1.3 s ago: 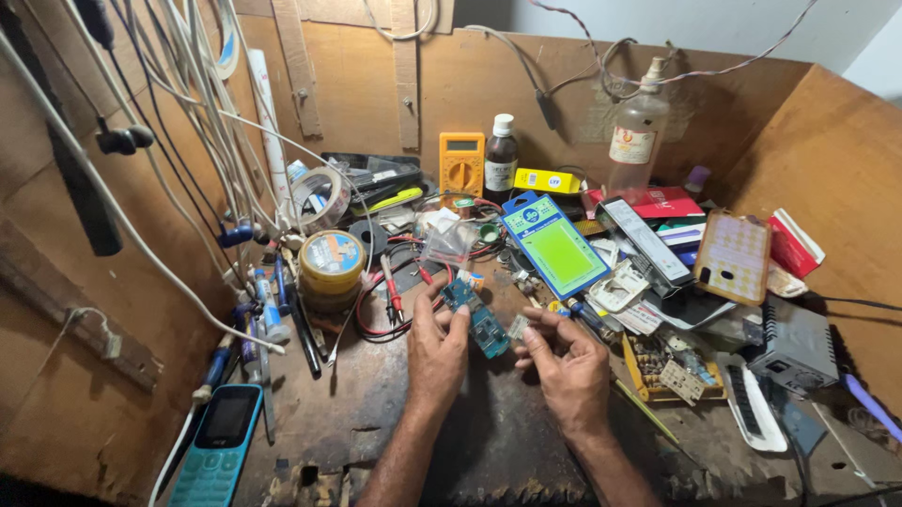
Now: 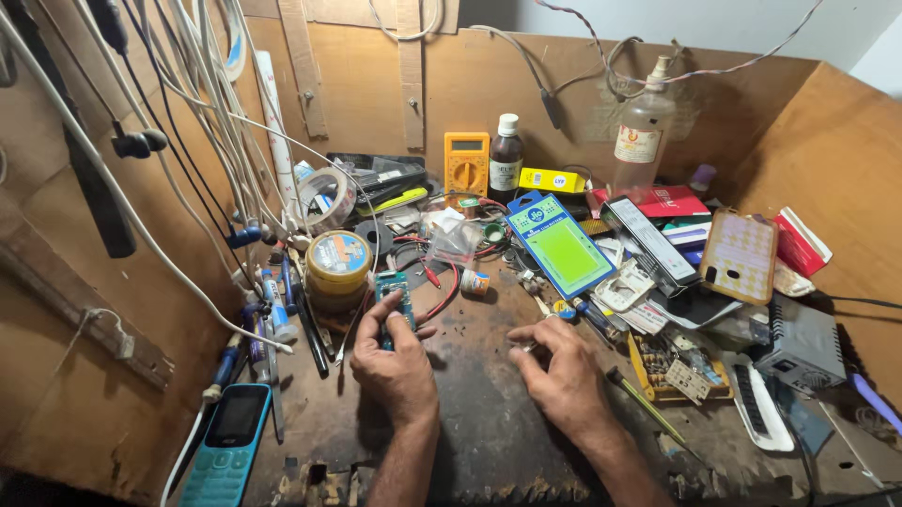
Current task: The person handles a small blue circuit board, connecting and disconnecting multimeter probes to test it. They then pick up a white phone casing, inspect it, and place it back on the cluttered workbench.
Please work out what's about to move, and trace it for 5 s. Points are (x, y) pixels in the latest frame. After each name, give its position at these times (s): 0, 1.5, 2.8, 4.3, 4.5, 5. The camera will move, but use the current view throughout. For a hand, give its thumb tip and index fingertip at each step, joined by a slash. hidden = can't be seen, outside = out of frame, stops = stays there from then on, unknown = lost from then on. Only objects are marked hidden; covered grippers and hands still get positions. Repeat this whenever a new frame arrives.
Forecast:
small blue circuit board: (393, 306) (384, 305) (497, 301) (479, 298) (477, 300) (483, 310)
small silver metal shield plate: (524, 346) hidden (527, 298) (540, 292) (537, 297) (511, 310)
small round jar with orange label: (475, 283) (418, 284) (429, 284) stops
left hand: (392, 314)/(397, 292) (387, 311)/(386, 292) (487, 312)/(490, 297) (479, 298)/(447, 286) (481, 306)/(462, 280) (471, 313)/(479, 297)
right hand: (516, 355)/(517, 341) (411, 294)/(425, 270) (536, 302)/(538, 287) (547, 295)/(549, 276) (543, 298)/(553, 276) (519, 313)/(522, 290)

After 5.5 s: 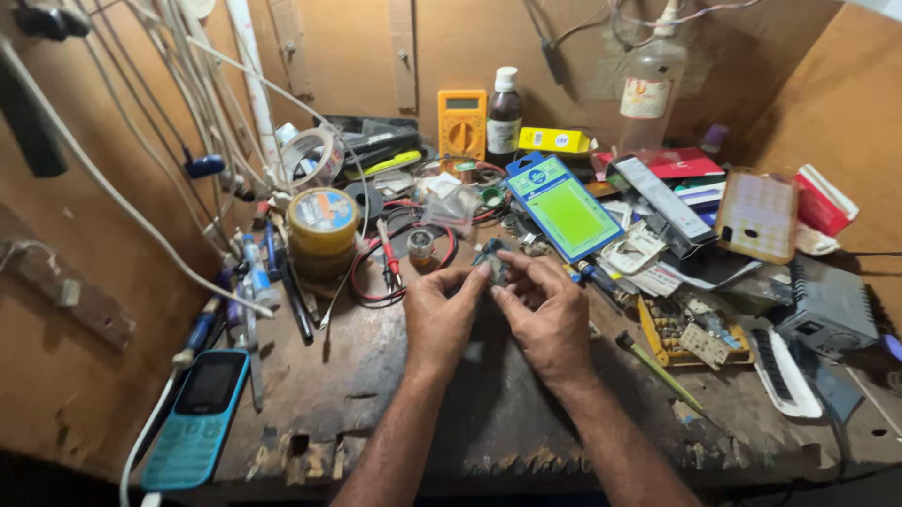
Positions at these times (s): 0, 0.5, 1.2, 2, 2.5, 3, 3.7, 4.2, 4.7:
small silver metal shield plate: (498, 270) (509, 261) (486, 275) (488, 275) (490, 273) (488, 274) (488, 273) (522, 252) (521, 248)
left hand: (484, 267)/(488, 273) (474, 289)/(477, 240) (477, 290)/(454, 239) (478, 289)/(446, 235) (478, 289)/(442, 235) (478, 292)/(446, 235) (478, 291)/(447, 235) (476, 283)/(459, 239) (479, 269)/(478, 252)
right hand: (495, 291)/(500, 255) (506, 278)/(516, 250) (486, 296)/(491, 264) (489, 291)/(498, 263) (492, 291)/(502, 263) (488, 292)/(497, 262) (491, 292)/(498, 261) (514, 267)/(526, 247) (517, 266)/(524, 247)

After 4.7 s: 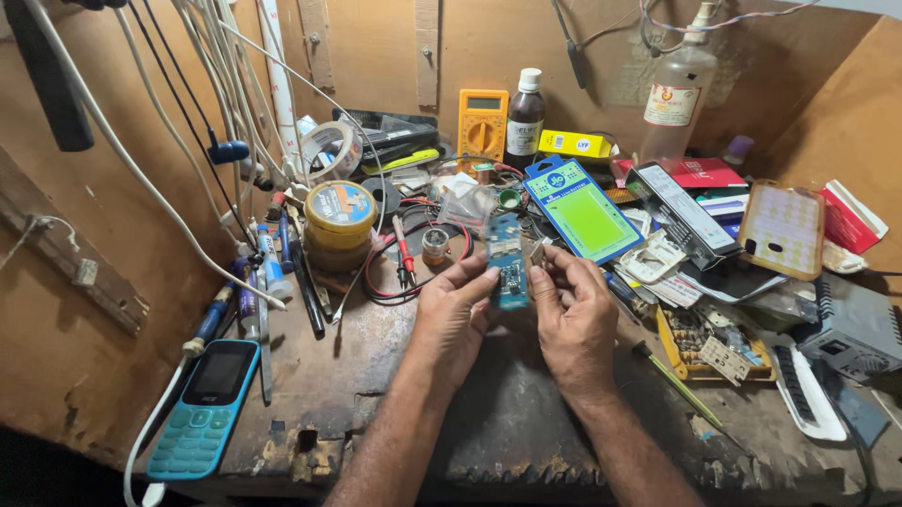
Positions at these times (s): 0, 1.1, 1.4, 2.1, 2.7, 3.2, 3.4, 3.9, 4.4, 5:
small blue circuit board: (507, 261) (475, 265) stops
small silver metal shield plate: (538, 252) (507, 269) (500, 275) (490, 275) stops
left hand: (494, 272)/(493, 254) (465, 258)/(464, 248) (469, 259)/(469, 245) (468, 263)/(459, 240) (469, 260)/(460, 241) (469, 262)/(460, 242) (469, 262)/(460, 242) (470, 264)/(463, 244) (470, 263)/(468, 247) (468, 264)/(468, 252)
right hand: (534, 270)/(542, 251) (511, 286)/(517, 258) (504, 291)/(506, 260) (496, 293)/(499, 261) stops

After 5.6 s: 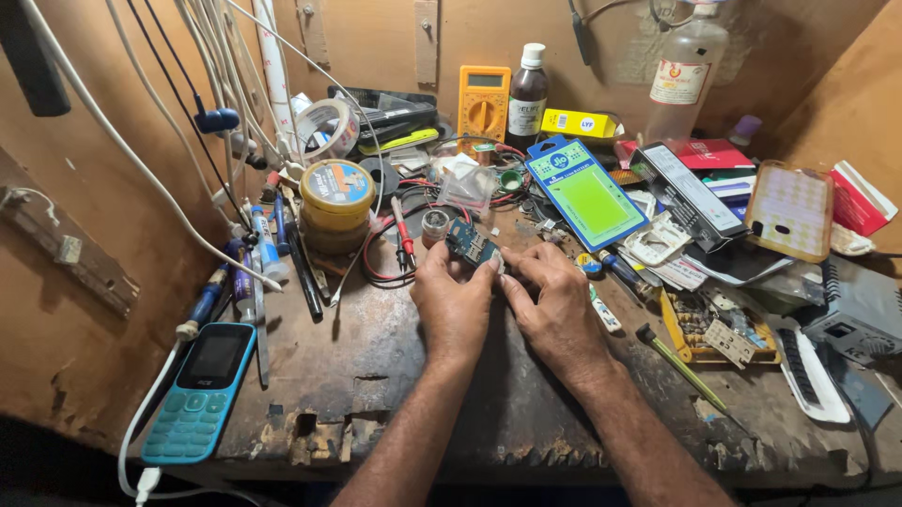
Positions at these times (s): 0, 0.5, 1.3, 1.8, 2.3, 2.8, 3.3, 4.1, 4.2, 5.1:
small blue circuit board: (475, 246) (480, 253) (486, 251) (484, 255) (484, 255) (486, 254) (492, 254) (489, 255) (490, 258) (492, 262)
right hand: (506, 281)/(504, 252) (527, 261)/(528, 240) (511, 272)/(509, 256) (522, 264)/(513, 250) (520, 265)/(512, 251) (502, 280)/(508, 254) (498, 284)/(512, 253) (509, 275)/(520, 263) (511, 270)/(518, 263) (520, 262)/(520, 260)

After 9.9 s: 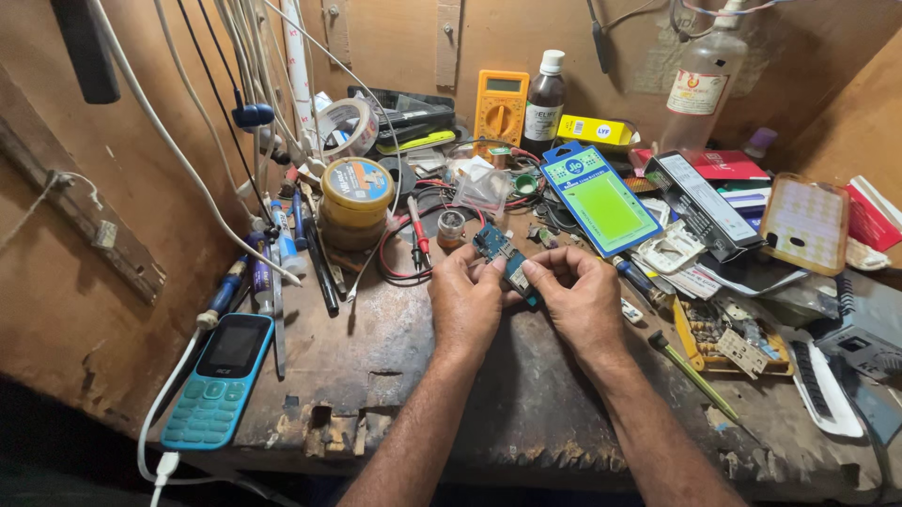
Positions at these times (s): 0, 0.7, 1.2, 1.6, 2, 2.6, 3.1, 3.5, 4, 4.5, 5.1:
small blue circuit board: (506, 263) (506, 264) (509, 261) (505, 258) (506, 257) (511, 259) (521, 262) (531, 255) (531, 266) (529, 260) (531, 253)
left hand: (500, 259)/(506, 254) (502, 258)/(508, 255) (498, 258)/(505, 248) (499, 256)/(507, 252) (497, 256)/(504, 251) (498, 255)/(504, 253) (501, 248)/(499, 236) (520, 259)/(520, 260) (522, 266)/(516, 273) (525, 269)/(523, 270) (526, 262)/(522, 256)
right hand: (529, 266)/(531, 267) (527, 268)/(533, 268) (548, 253)/(547, 253) (524, 267)/(527, 266) (519, 267)/(525, 266) (523, 270)/(524, 262) (543, 262)/(530, 272) (545, 260)/(537, 260) (538, 272)/(540, 275) (540, 269)/(536, 270) (542, 262)/(537, 264)

